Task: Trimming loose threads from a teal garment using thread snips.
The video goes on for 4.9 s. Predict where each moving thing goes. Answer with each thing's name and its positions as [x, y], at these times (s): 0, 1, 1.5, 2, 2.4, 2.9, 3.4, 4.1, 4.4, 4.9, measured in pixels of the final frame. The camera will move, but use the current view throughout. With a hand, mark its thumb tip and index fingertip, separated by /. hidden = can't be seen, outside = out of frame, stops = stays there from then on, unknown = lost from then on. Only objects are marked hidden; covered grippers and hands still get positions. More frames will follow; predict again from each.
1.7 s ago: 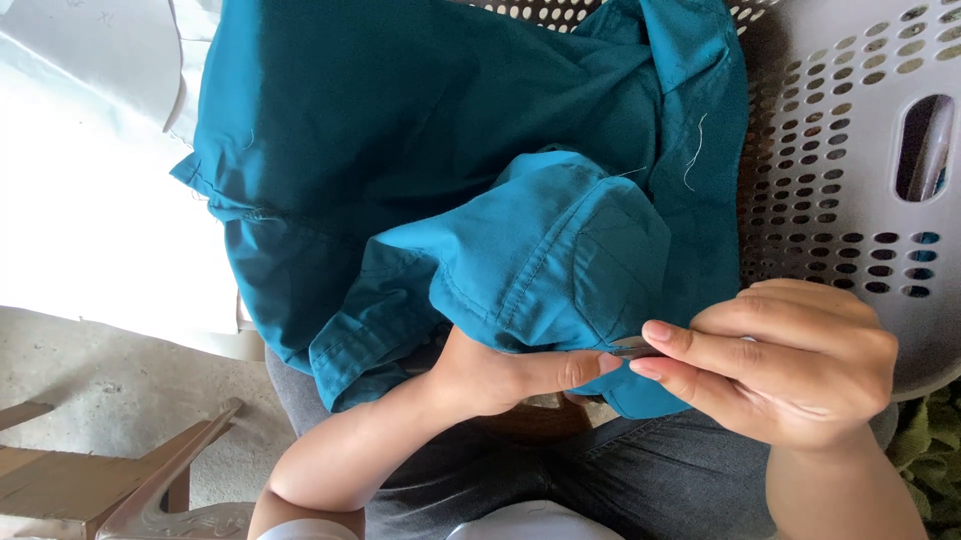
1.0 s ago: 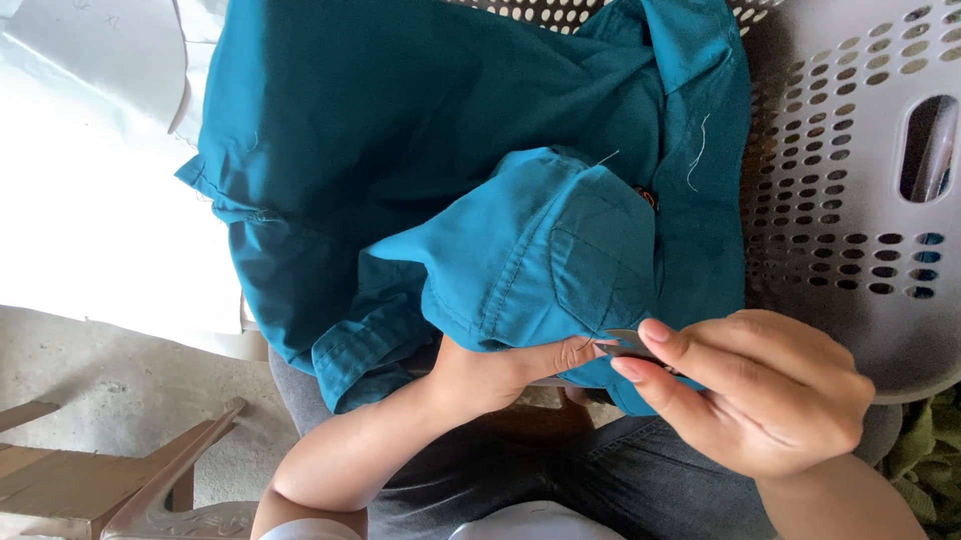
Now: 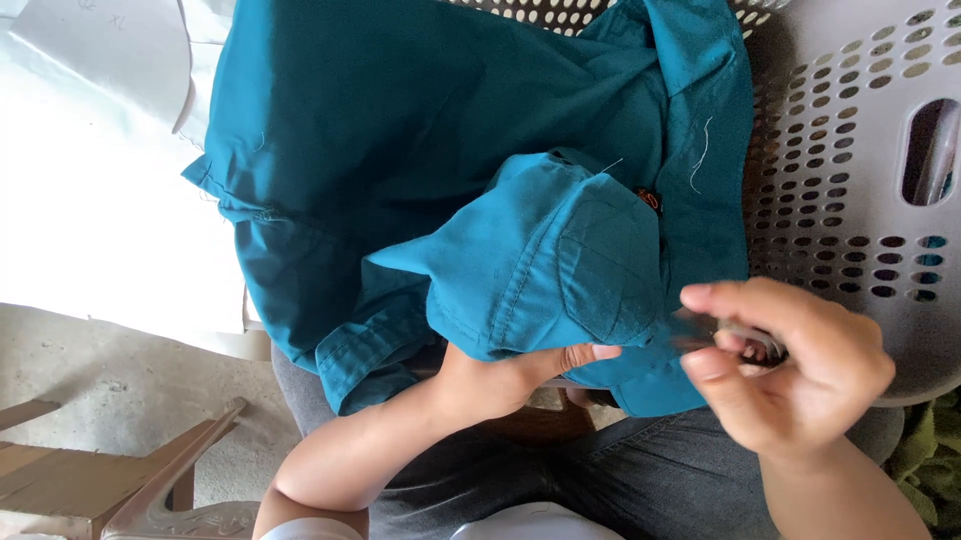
metal thread snips: [728, 336] [729, 393] [769, 364] [724, 339] [870, 322] [757, 343] [712, 345] [731, 356] [676, 372] [654, 368]
left hand: [608, 355]/[602, 291] [579, 339]/[600, 290] [576, 338]/[601, 286] [600, 357]/[611, 330] [597, 355]/[617, 302] [567, 379]/[581, 310] [568, 389]/[587, 321] [568, 387]/[583, 329] [589, 374]/[614, 345] [592, 337]/[634, 316]
right hand: [700, 342]/[706, 296] [666, 330]/[669, 331] [644, 363]/[663, 320] [675, 323]/[689, 362] [833, 337]/[794, 358] [719, 361]/[746, 292] [703, 362]/[713, 310] [729, 378]/[729, 316] [678, 395]/[678, 345] [656, 386]/[658, 347]

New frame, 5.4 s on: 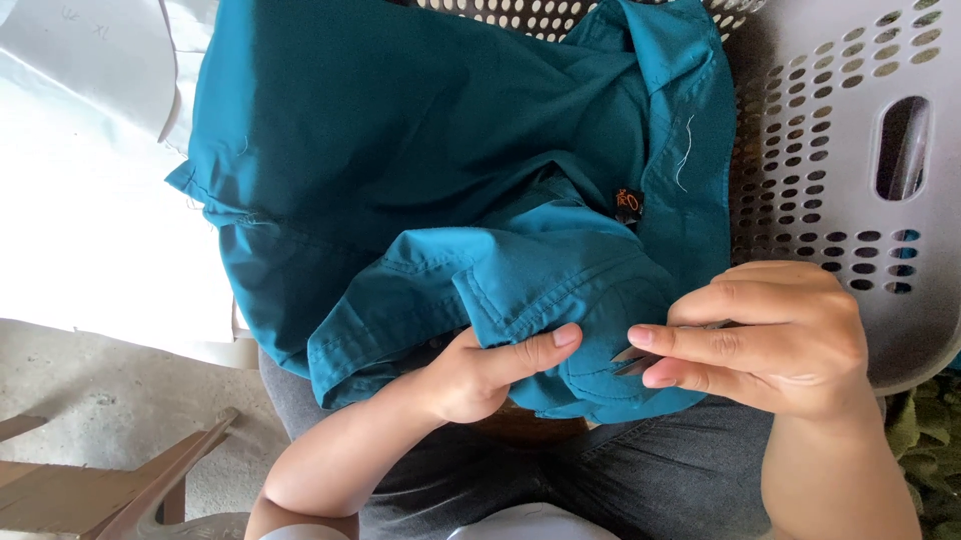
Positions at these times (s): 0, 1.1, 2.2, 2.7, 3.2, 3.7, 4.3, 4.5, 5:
metal thread snips: [637, 360] [637, 352] hidden [653, 452] [660, 390] [638, 406] [661, 337] [652, 331] [623, 326]
left hand: [571, 336]/[611, 314] [572, 334]/[609, 311] [541, 310]/[569, 276] [535, 301]/[567, 262] [532, 300]/[569, 262] [545, 308]/[579, 265] [580, 335]/[601, 285] [580, 335]/[603, 294] [576, 333]/[592, 290]
right hand: [641, 375]/[635, 333] [636, 370]/[634, 326] [614, 379]/[592, 358] [603, 375]/[578, 378] [601, 369]/[615, 318] [609, 369]/[582, 328] [645, 330]/[660, 296] [636, 335]/[655, 299] [628, 336]/[643, 317]

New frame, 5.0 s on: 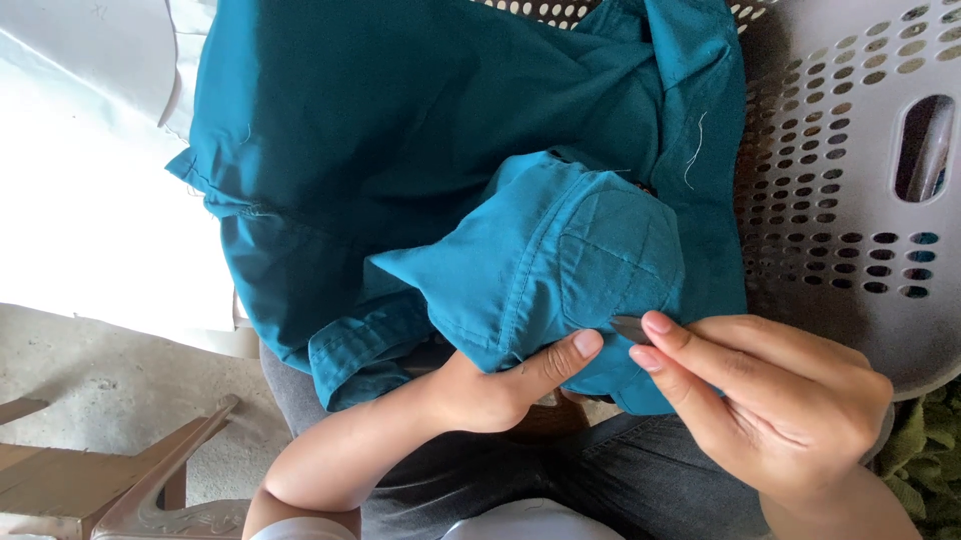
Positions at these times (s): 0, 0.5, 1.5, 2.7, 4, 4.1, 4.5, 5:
metal thread snips: [637, 330] [639, 317] [635, 315] [606, 314] [605, 308] [605, 304] [700, 340] [684, 358]
left hand: [588, 337]/[605, 291] [588, 341]/[606, 300] [587, 341]/[615, 291] [603, 355]/[640, 301] [601, 345]/[617, 363] [598, 344]/[632, 302] [592, 352]/[611, 291] [590, 338]/[585, 370]
right hand: [641, 340]/[659, 322] [644, 326]/[662, 312] [644, 324]/[664, 310] [608, 340]/[627, 319] [612, 332]/[629, 318] [613, 328]/[629, 314] [672, 348]/[699, 297] [679, 382]/[676, 331]

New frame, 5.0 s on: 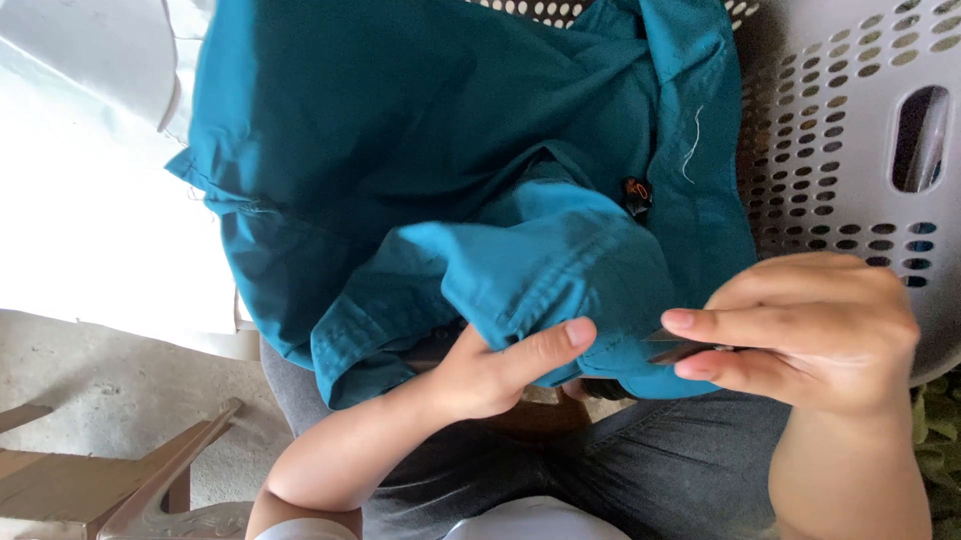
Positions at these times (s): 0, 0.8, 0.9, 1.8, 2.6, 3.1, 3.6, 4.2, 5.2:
metal thread snips: [683, 347] [626, 355] [624, 354] [750, 368] [696, 348] [640, 349] [651, 363] [639, 363] [632, 353]
left hand: [590, 328]/[585, 361] [587, 322]/[607, 349] [589, 318]/[599, 350] [568, 296]/[602, 265] [581, 331]/[577, 255] [588, 334]/[579, 270] [593, 345]/[605, 310] [592, 347]/[608, 302] [595, 339]/[597, 295]
right hand: [678, 371]/[675, 319] [632, 368]/[631, 335] [634, 366]/[634, 336] [674, 366]/[661, 318] [669, 340]/[692, 298] [650, 371]/[662, 330] [660, 376]/[658, 336] [644, 375]/[647, 340] [637, 358]/[649, 343]

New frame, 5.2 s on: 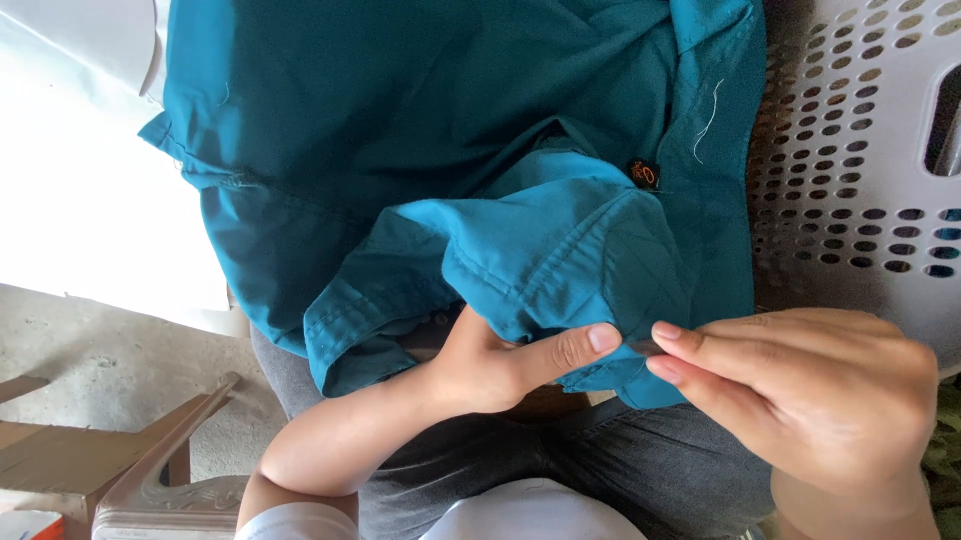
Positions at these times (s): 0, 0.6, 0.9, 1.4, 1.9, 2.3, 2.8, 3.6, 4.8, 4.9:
teal garment: [468, 172] [496, 170] [498, 204] [492, 266] [488, 211] [474, 199] [481, 188] [486, 185] [497, 198] [499, 194]
metal thread snips: [649, 348] [795, 218] [845, 267] [814, 303] outside outside [683, 337] [656, 316] outside outside
left hand: [612, 334]/[613, 286] [605, 376]/[618, 267] [611, 345]/[598, 241] [571, 262]/[565, 259] [560, 250]/[567, 234] [563, 246]/[567, 245] [556, 243]/[566, 234] [562, 248]/[576, 251] [509, 272]/[546, 226] [514, 271]/[551, 231]
right hand: [654, 353]/[669, 339] [700, 263]/[788, 243] [704, 272]/[806, 300] [732, 288]/[796, 328] [905, 356]/[956, 345] outside [664, 363]/[658, 303] [644, 335]/[654, 306] outside outside

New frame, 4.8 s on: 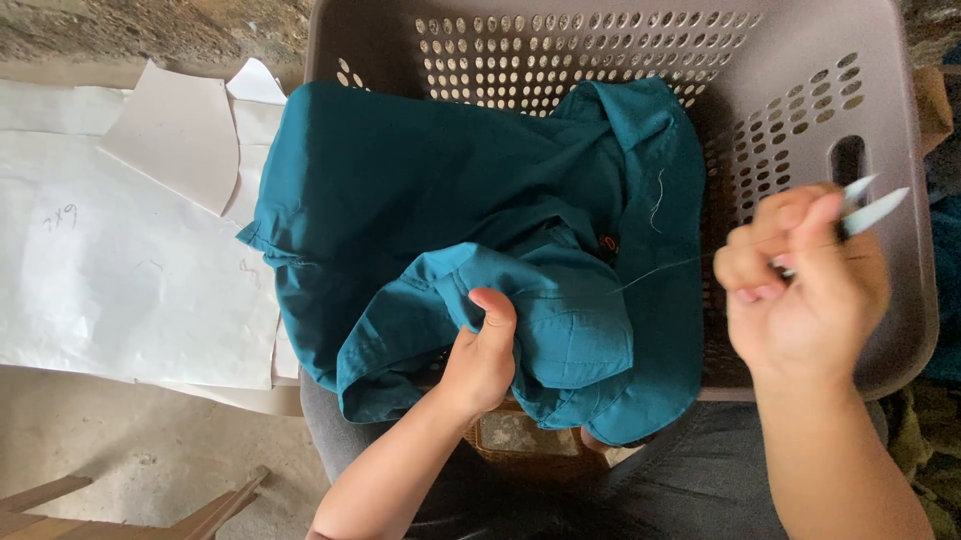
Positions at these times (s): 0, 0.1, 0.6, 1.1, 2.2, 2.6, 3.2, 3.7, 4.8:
teal garment: [480, 251] [480, 247] [477, 238] [467, 242] stops
metal thread snips: [851, 219] [884, 214] [621, 348] [608, 343] [609, 341] [613, 362] [602, 315] [581, 311] [584, 308]
left hand: [486, 295]/[524, 274] [488, 292]/[527, 276] [534, 307]/[551, 285] [550, 314]/[565, 306] [555, 319]/[556, 330] [555, 316]/[557, 324] [548, 291]/[536, 315] [554, 291]/[542, 314] [550, 287]/[540, 306]
right hand: [825, 203]/[785, 224] [940, 184]/[861, 170] [611, 347]/[600, 337] [601, 351]/[614, 373] [603, 352]/[610, 361] [594, 374]/[604, 374] [588, 324]/[591, 294] [580, 310]/[581, 300] [584, 304]/[591, 296]

